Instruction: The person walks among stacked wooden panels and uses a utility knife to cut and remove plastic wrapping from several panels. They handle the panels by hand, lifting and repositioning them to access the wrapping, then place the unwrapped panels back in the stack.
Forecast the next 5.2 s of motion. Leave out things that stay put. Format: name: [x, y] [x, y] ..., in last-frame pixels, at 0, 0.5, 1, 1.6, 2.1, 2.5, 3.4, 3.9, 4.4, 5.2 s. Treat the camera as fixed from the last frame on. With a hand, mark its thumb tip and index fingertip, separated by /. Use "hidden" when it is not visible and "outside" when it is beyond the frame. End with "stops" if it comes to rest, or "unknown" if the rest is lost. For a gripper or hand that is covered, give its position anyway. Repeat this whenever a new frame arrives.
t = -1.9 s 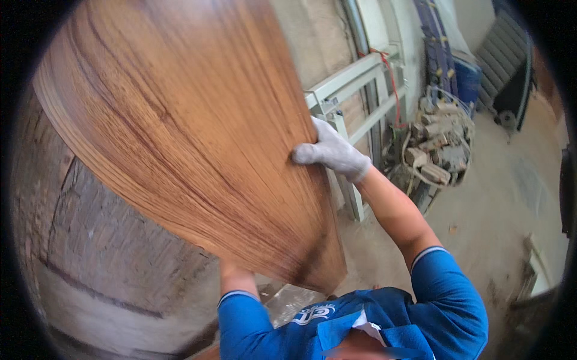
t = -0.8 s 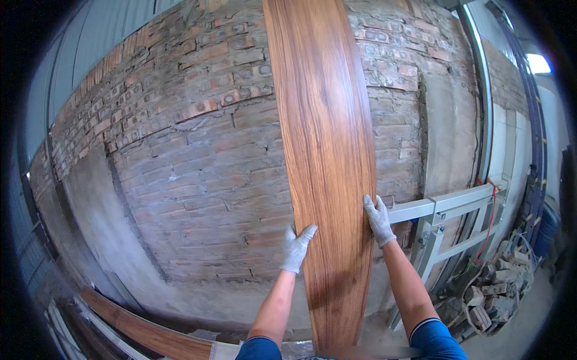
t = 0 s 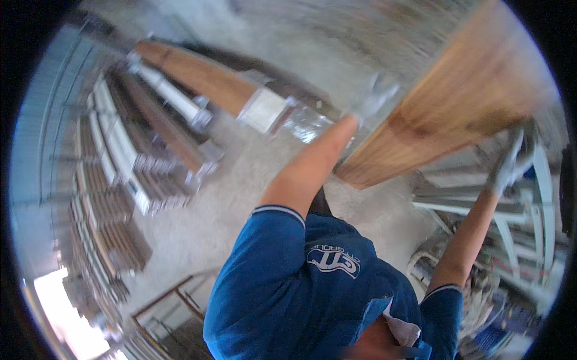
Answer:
long brown wood-grain panel: [455, 103] [428, 128] stops
long brown wood-grain panel: [198, 74] [198, 74] [198, 74] [179, 63] [190, 54] [192, 52] [170, 63] [185, 70] [186, 77] [167, 79]
left hand: [394, 93]/[376, 75] [232, 202]/[235, 207] [235, 120]/[241, 126] [228, 109]/[237, 116] [218, 91]/[226, 96] [210, 87]/[219, 91] [214, 97]/[224, 99] [225, 103]/[231, 105] [225, 113]/[240, 115] [230, 138]/[242, 139]
right hand: [517, 132]/[521, 127] [343, 146]/[345, 145] [262, 98]/[268, 102] [253, 86]/[259, 93] [247, 66]/[251, 71] [248, 79]/[246, 80] [273, 83]/[284, 90] [362, 149]/[371, 157] [345, 153]/[358, 153] [298, 189]/[322, 184]

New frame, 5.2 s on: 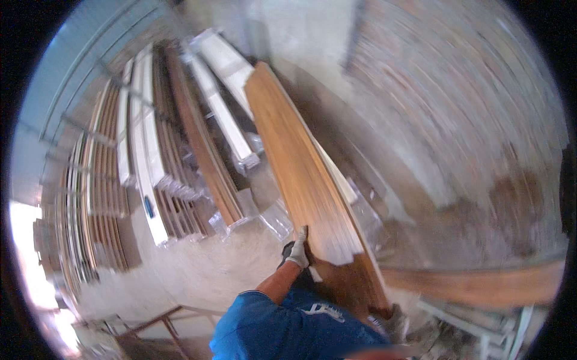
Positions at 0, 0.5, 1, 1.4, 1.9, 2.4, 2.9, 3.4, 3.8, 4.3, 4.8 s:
long brown wood-grain panel: [307, 184] [376, 247] [480, 306] [488, 340] [487, 357] [492, 353] hidden hidden [496, 289] [348, 266] [348, 266]
left hand: [301, 228]/[308, 226] [357, 259]/[373, 249] [492, 322]/[508, 275] [509, 342]/[524, 315] unknown
right hand: [370, 317]/[388, 313] [397, 350]/[413, 345] outside/[474, 344] [474, 354]/[479, 341] outside/[492, 348] [486, 359]/[490, 344] [499, 328]/[499, 316] [515, 303]/[512, 292] [513, 309]/[513, 307] [397, 262]/[398, 259] [342, 248]/[342, 247]

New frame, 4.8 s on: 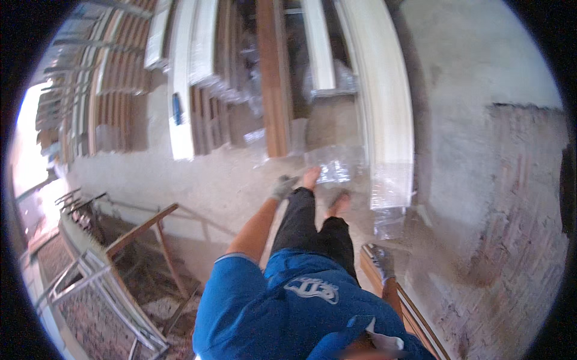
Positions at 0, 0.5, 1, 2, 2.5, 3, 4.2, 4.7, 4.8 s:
blue utility knife: [177, 108] [177, 108] [177, 108] [181, 106] [339, 175] [406, 189] [397, 248] [400, 225] [404, 216]
clear plastic wrap piece: [391, 184] [391, 184] [391, 184] [391, 184] [391, 184] [387, 183] [344, 171] stops
left hand: [298, 174]/[291, 181] [204, 148]/[200, 150] [182, 130]/[175, 134] [192, 117]/[189, 119] [331, 201]/[329, 191] [391, 182]/[389, 166] [346, 193]/[346, 188] [315, 212]/[311, 206] [301, 214]/[298, 211]
right hand: [373, 250]/[373, 247] [391, 228]/[389, 231] [338, 211]/[340, 215] [300, 167]/[307, 167] [330, 183]/[332, 183] [401, 198]/[406, 190] [395, 256]/[399, 253] [395, 238]/[396, 235] [400, 229]/[403, 228]

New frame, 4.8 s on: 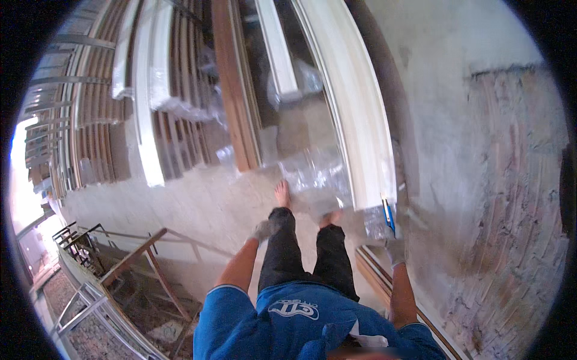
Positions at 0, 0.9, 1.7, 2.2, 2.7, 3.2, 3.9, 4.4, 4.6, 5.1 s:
blue utility knife: [389, 216] [406, 99] outside outside outside outside outside outside outside outside
left hand: [281, 227]/[278, 224] [230, 110]/[230, 113] unknown
right hand: [387, 230]/[390, 228] [404, 110]/[405, 115] outside outside outside outside outside outside outside outside

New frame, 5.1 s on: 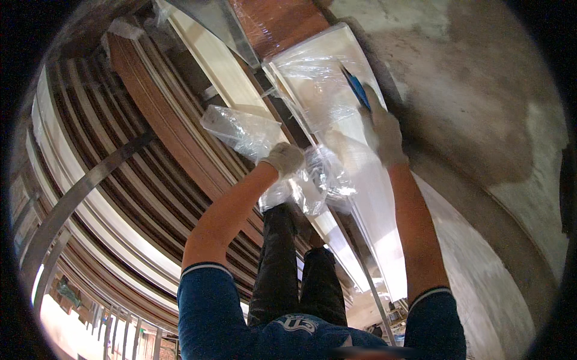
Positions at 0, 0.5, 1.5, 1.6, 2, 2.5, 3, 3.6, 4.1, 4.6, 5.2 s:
blue utility knife: [357, 89] [367, 114] [394, 92] [380, 95] [357, 76] [350, 109] [359, 133] [382, 166] [340, 89] [318, 48] [386, 125]
crumpled clear plastic wrap: [284, 157] [284, 101] [295, 108] [291, 114] [289, 117] [285, 122] [284, 135] [269, 133] [246, 121] [251, 127] [269, 135]
left hand: [294, 160]/[297, 153] [309, 70]/[315, 54] [304, 95]/[302, 84] [301, 101]/[297, 89] [307, 116]/[308, 99] [305, 112]/[306, 104] [282, 126]/[281, 123] [261, 143]/[256, 131] [250, 107]/[254, 93] [243, 110]/[237, 108] [253, 141]/[228, 126]
right hand: [362, 108]/[368, 87] [373, 129]/[374, 107] [393, 112]/[397, 93] [383, 111]/[387, 91] [360, 93]/[364, 72] [361, 130]/[355, 109] [368, 150]/[366, 131] [372, 177]/[377, 177] [325, 101]/[339, 98] [323, 55]/[331, 48] [373, 135]/[378, 133]

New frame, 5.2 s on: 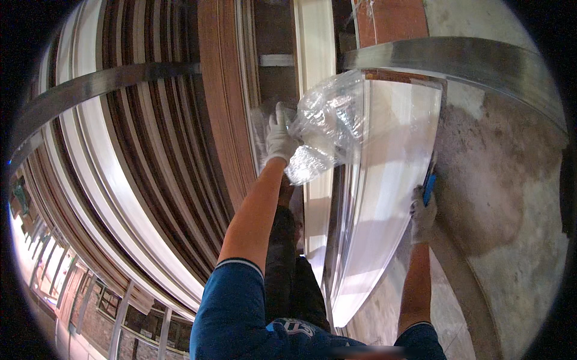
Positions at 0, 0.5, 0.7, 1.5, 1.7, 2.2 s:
blue utility knife: [429, 186] [418, 218] [414, 240] [383, 300] [403, 309] [377, 355]
crumpled clear plastic wrap: [311, 135] [280, 164] [277, 187] [380, 263] [392, 294] [357, 353]
left hand: [299, 135]/[282, 106] [263, 156]/[261, 144] [259, 182]/[261, 174] [343, 286]/[353, 275] [361, 328]/[366, 305] outside/[359, 346]
right hand: [416, 189]/[418, 189] [405, 224]/[409, 222] [402, 246]/[406, 243] [371, 297]/[372, 288] [384, 307]/[391, 300] outside/[372, 351]

